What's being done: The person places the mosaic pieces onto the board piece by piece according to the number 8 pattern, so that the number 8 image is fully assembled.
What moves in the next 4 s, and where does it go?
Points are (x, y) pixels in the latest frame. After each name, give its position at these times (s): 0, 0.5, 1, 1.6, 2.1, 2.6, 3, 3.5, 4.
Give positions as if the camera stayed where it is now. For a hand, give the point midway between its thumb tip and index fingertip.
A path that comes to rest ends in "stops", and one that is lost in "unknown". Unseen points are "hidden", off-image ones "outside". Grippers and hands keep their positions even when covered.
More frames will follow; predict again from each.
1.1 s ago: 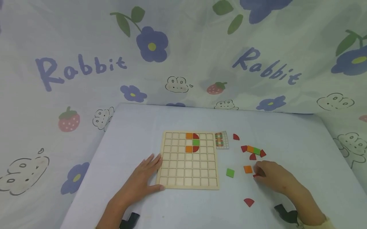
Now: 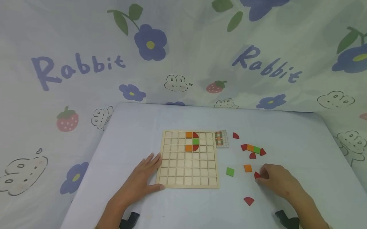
red quarter-circle mosaic piece: (257, 175) (255, 174) (254, 173) (219, 158) (185, 147) (182, 147) stops
right hand: (253, 181) (251, 178) (250, 178) (214, 163) (182, 151) (177, 151) stops

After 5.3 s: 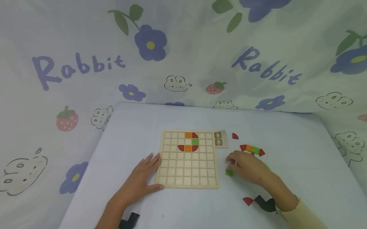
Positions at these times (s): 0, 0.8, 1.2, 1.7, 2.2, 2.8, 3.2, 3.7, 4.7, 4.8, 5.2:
green square mosaic piece: (229, 172) (231, 171) (230, 171) (226, 169) (206, 151) (184, 140) (181, 142) stops
right hand: (222, 167) (226, 176) (225, 175) (224, 169) (203, 150) (179, 139) (176, 140) (177, 141) (229, 135) (231, 136) (231, 138)

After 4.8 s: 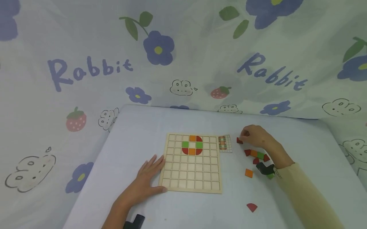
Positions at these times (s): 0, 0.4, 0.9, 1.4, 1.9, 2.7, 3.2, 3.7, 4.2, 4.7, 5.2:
red quarter-circle mosaic piece: (239, 141) (239, 140) (237, 140) (236, 139) (208, 132) (186, 138) stops
right hand: (236, 140) (235, 142) (233, 143) (233, 139) (204, 132) (179, 137) (178, 138) (180, 140) (193, 141) (214, 145) (244, 158)

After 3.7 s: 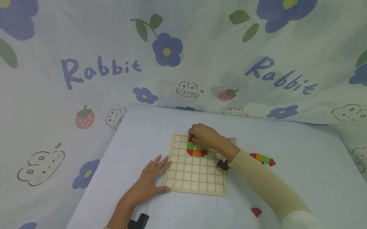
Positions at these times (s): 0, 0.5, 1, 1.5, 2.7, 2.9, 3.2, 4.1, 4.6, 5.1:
orange square mosaic piece: (259, 157) (259, 157) (259, 157) (259, 157) (259, 157) (259, 157) (259, 157) (259, 156) (257, 158) (224, 156)
right hand: (185, 141) (198, 143) (219, 147) (249, 161) (258, 168) (257, 168) (257, 168) (255, 160) (253, 159) (221, 155)

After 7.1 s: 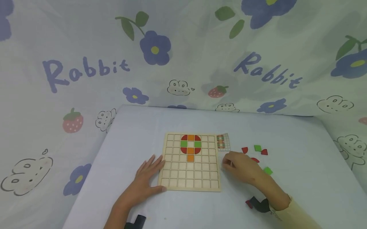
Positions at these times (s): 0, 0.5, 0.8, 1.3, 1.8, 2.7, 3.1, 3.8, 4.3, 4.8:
red quarter-circle mosaic piece: (255, 160) (255, 160) (254, 160) (256, 160) (256, 162) (230, 157) (209, 155) (197, 158) stops
right hand: (219, 167) (247, 162) (251, 164) (252, 164) (253, 164) (227, 159) (206, 155) (192, 157) (192, 159) (194, 161)

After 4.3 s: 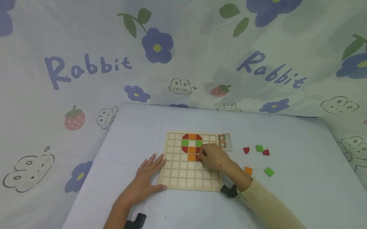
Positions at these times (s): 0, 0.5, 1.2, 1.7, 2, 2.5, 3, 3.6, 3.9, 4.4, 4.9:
green square mosaic piece: (269, 172) (269, 172) (269, 172) (269, 172) (270, 171) (269, 170) (260, 168) (221, 168) (207, 167) (199, 165) (199, 166)
right hand: (194, 158) (195, 160) (229, 163) (262, 170) (268, 176) (269, 177) (258, 173) (220, 171) (206, 170) (197, 168) (197, 168)

